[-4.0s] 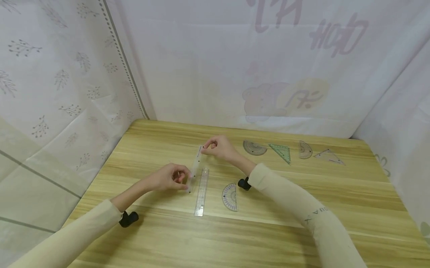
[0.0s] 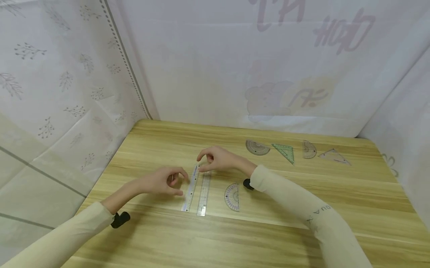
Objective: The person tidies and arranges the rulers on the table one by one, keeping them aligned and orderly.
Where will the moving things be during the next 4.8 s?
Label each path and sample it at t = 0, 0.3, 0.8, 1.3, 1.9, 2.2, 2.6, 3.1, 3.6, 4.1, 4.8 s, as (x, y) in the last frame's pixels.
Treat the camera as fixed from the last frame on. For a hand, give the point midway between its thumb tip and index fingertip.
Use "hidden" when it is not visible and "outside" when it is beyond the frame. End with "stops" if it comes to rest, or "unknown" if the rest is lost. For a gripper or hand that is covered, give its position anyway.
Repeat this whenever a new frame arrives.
left hand: (179, 189) (180, 183) (187, 176) (194, 172) (207, 165) (211, 162) (222, 160) (227, 155) (231, 149) (239, 146) (240, 143)
right hand: (193, 167) (196, 166) (210, 164) (231, 164) (249, 163) (254, 162) (260, 160) (263, 158) (264, 152) (263, 151) (261, 149)

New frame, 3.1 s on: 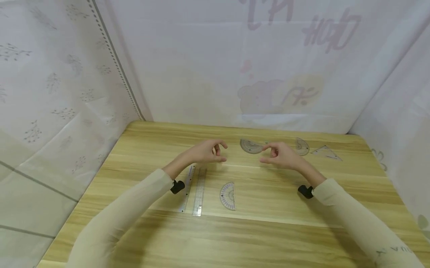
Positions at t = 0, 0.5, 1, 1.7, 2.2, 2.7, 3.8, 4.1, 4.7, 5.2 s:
left hand: (221, 154) (225, 149) (233, 145) (234, 142) (237, 143) (238, 145) (237, 143) (238, 142) (240, 140) (240, 136)
right hand: (257, 156) (258, 151) (257, 149) (255, 147) (255, 149) stops

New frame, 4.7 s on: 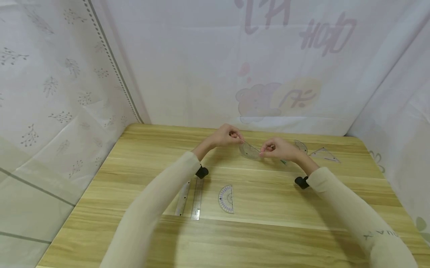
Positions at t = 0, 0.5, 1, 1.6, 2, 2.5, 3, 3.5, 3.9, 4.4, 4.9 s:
large grey protractor: (250, 150) (247, 148) (248, 151) (250, 157) (251, 160) (253, 166) (254, 172) (253, 182) (252, 188) (252, 194) (252, 199)
left hand: (238, 142) (238, 139) (242, 140) (247, 143) (250, 146) (253, 150) (255, 158) (253, 167) (251, 173) (250, 179) (251, 184)
right hand: (256, 156) (254, 155) (254, 160) (255, 168) (255, 172) (257, 178) (258, 187) (258, 197) (257, 203) (257, 209) (257, 217)

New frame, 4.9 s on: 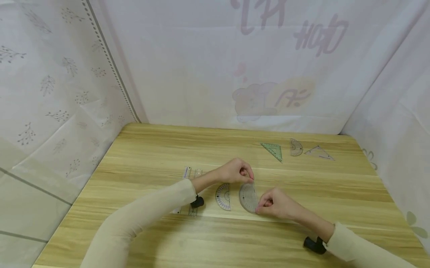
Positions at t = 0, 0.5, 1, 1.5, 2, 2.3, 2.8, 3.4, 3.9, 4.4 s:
left hand: (248, 183) (248, 187) (249, 187) (244, 177) (238, 171) (239, 166) (240, 159) (244, 150) (246, 148) (249, 147)
right hand: (253, 214) (253, 218) (253, 218) (256, 212) (266, 194) (272, 186) (276, 177) (279, 168) (278, 161) (279, 159)

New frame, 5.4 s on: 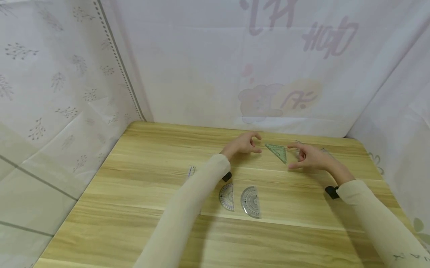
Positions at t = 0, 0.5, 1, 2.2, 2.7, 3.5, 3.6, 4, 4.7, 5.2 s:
green triangle ruler: (279, 151) (279, 151) (279, 151) (279, 151) (279, 151) (279, 150) (279, 149) (278, 149) (279, 147) (278, 142)

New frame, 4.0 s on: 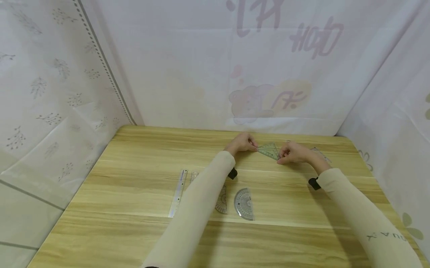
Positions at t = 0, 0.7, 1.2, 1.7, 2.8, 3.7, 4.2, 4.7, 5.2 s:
green triangle ruler: (270, 150) (271, 148) (269, 144) (267, 146) (271, 161) (277, 174) (279, 178) (280, 182) (282, 184)
left hand: (252, 149) (252, 148) (250, 142) (247, 148) (250, 166) (256, 179) (258, 184) (260, 187) (262, 189)
right hand: (277, 162) (278, 160) (274, 157) (275, 158) (282, 171) (288, 183) (291, 189) (292, 191) (295, 194)

